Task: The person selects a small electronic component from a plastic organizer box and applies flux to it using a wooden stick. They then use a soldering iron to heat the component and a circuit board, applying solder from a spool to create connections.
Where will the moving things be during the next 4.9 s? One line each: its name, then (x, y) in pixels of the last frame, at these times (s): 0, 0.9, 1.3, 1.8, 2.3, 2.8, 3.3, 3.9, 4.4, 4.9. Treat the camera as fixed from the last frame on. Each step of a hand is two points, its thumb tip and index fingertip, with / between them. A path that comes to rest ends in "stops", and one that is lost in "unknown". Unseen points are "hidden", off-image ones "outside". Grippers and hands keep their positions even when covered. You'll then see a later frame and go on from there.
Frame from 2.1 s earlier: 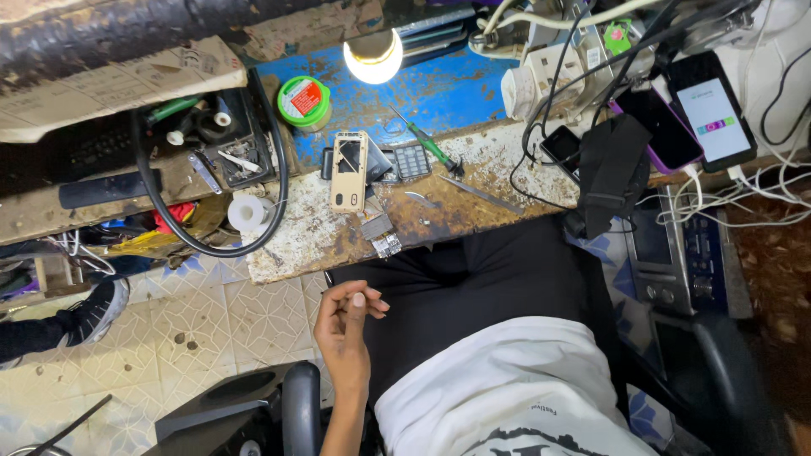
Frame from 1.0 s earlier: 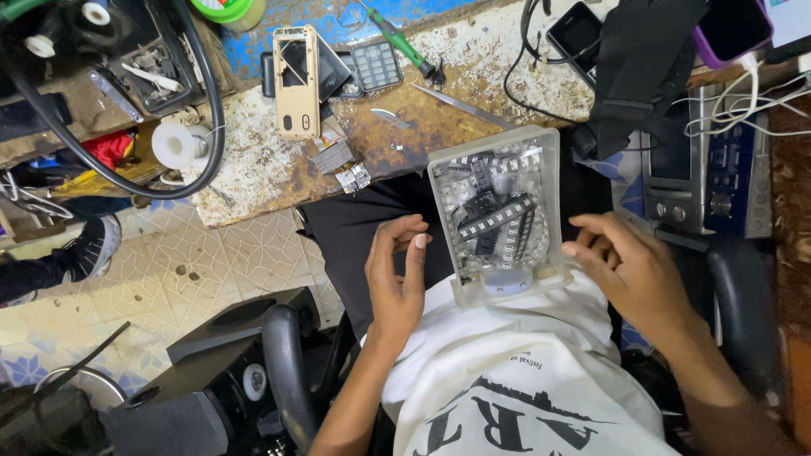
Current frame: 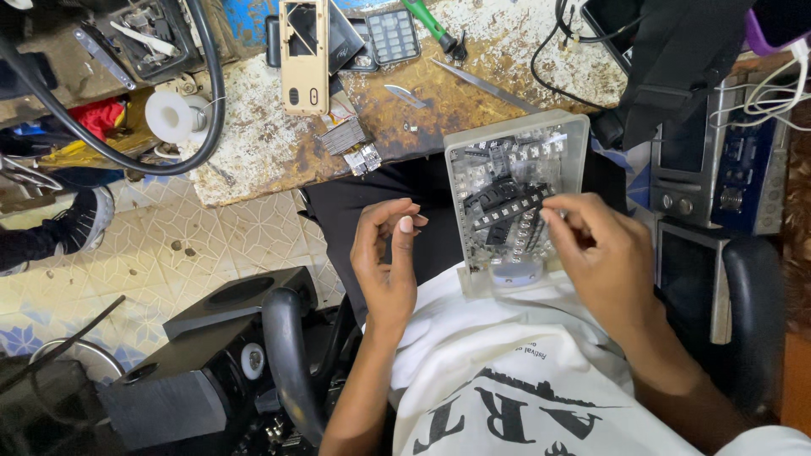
black component tape strip: (509, 209) (509, 209) (509, 209) (509, 209) (513, 218) (513, 210) (502, 226) (451, 227) (443, 224) (492, 221)
left hand: (401, 219)/(408, 203) (410, 220)/(416, 208) (406, 219)/(417, 204) (408, 219)/(424, 206) (451, 247)/(473, 234) (494, 215)/(522, 211) (480, 210)/(515, 207) (415, 194)/(449, 203) (419, 188)/(440, 198) (474, 202)/(503, 178)
right hand: (548, 217)/(544, 205) (578, 211)/(577, 199) (558, 192)/(552, 182) (501, 162)/(504, 149) (546, 199)/(552, 190) (517, 202)/(525, 167) (520, 209)/(506, 212) (489, 269)/(482, 270) (492, 283)/(483, 288) (495, 244)/(496, 210)

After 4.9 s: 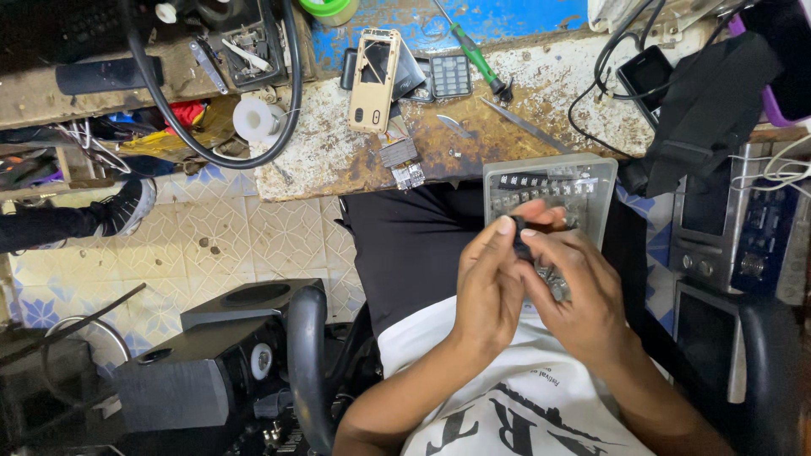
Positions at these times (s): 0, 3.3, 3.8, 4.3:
left hand: (506, 221)/(534, 203) (501, 205)/(510, 206) (492, 100)/(489, 84) (577, 152)/(559, 150)

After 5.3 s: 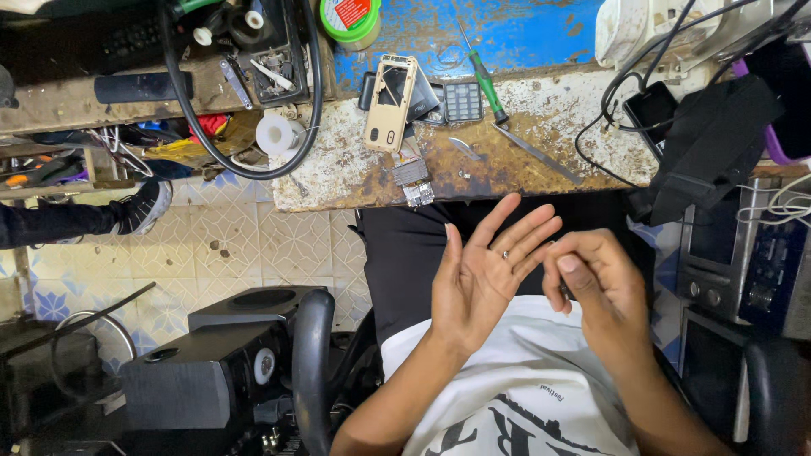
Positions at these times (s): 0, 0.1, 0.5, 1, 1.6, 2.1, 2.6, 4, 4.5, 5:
small silver connector component: (504, 253) (505, 258) (516, 261) (529, 266) (522, 271) (499, 250) (504, 254) (511, 264) hidden hidden
small black plug adapter: hidden hidden hidden (582, 297) hidden hidden (518, 260) (516, 266) (510, 270) (501, 254)
left hand: (451, 226)/(518, 196) (451, 229)/(519, 198) (461, 243)/(515, 205) (524, 268)/(539, 279) (516, 273)/(523, 275) (494, 250)/(500, 253) (496, 253)/(504, 254) (509, 256)/(508, 256) (506, 266)/(504, 267) (492, 250)/(489, 248)
right hand: (565, 261)/(555, 254) (549, 262)/(532, 261) (507, 278)/(506, 265) (536, 277)/(534, 267) (550, 243)/(539, 234) (546, 265)/(529, 255) (536, 267)/(532, 257) (521, 269)/(522, 272) (512, 273)/(512, 276) (501, 259)/(499, 242)

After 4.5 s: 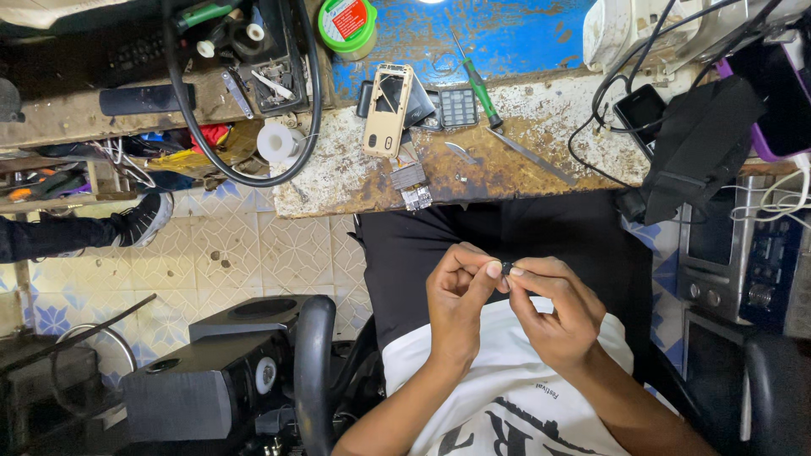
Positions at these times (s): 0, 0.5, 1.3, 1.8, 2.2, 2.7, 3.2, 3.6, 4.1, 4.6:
small silver connector component: hidden hidden (531, 250) (572, 230) (562, 229) hidden hidden hidden hidden hidden
small black plug adapter: (507, 267) (497, 252) (538, 255) (578, 237) (568, 236) (464, 229) hidden hidden hidden hidden
white solder spool: (278, 142) (278, 142) (263, 136) (529, 162) (505, 162) (497, 160) stops
tub of yellow flux: (350, 37) (350, 37) (350, 37) (350, 37) (350, 37) (350, 37) (350, 37) (344, 54) (578, 171) (557, 148)
green flux lid: (346, 22) (346, 22) (346, 22) (346, 22) (346, 22) (346, 22) (346, 22) (341, 43) (581, 161) (560, 136)
left hand: (502, 263)/(500, 265) (489, 249)/(486, 246) (274, 135)/(265, 124) (513, 181)/(530, 189) (484, 167)/(506, 184) (458, 232)/(478, 189) (328, 246)/(354, 220) (343, 251)/(373, 231) (448, 248)/(479, 240) (546, 236)/(567, 230)
right hand: (509, 270)/(508, 273) (497, 257)/(495, 240) (537, 264)/(540, 246) (576, 243)/(584, 226) (566, 242)/(574, 223) (464, 238)/(464, 216) (346, 84)/(356, 32) (348, 76)/(316, 11) (548, 178)/(591, 133) (552, 138)/(586, 108)

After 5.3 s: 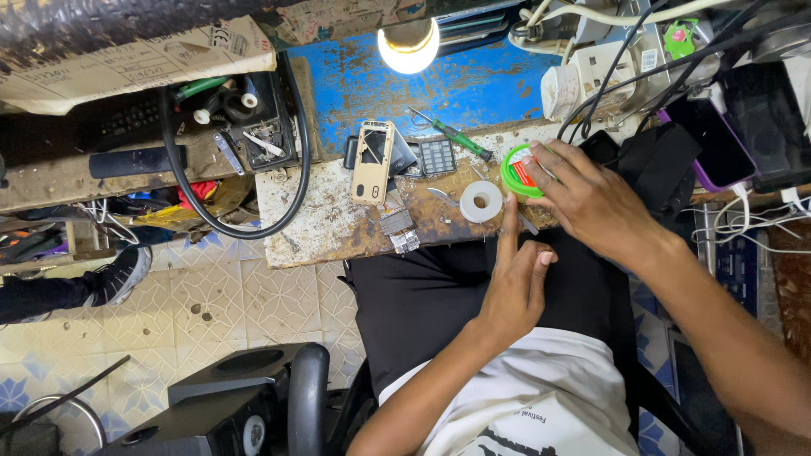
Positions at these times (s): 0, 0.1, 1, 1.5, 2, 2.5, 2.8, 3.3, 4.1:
green flux lid: (528, 170) (529, 171) (528, 164) (518, 160) (498, 130) (516, 125) stops
right hand: (533, 197)/(524, 162) (533, 199)/(525, 164) (529, 190)/(524, 157) (526, 159)/(516, 138) (506, 138)/(492, 115) (515, 185)/(517, 180) (517, 188)/(518, 183) (517, 187)/(519, 183) (523, 190)/(517, 186)

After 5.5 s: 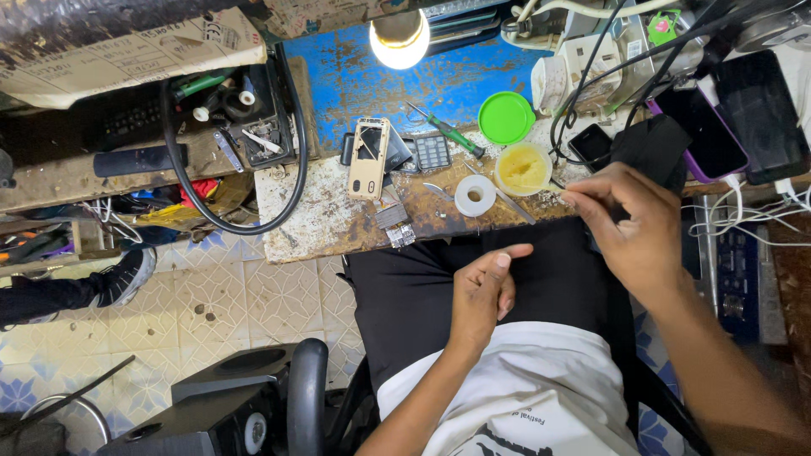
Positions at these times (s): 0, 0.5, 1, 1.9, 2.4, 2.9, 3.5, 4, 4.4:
thin wooden stick: (554, 189) (533, 250) (530, 261) (527, 265) (538, 262) stops
left hand: (505, 255)/(530, 248) (517, 270)/(535, 264) (506, 270)/(529, 295) (503, 272)/(512, 303) stops
right hand: (568, 193)/(571, 195) (561, 251)/(553, 252) (559, 263)/(553, 262) (556, 267)/(551, 267) (565, 265)/(562, 264) (564, 267)/(561, 266) (562, 267)/(557, 268) (566, 266)/(561, 270) (564, 268)/(558, 278)

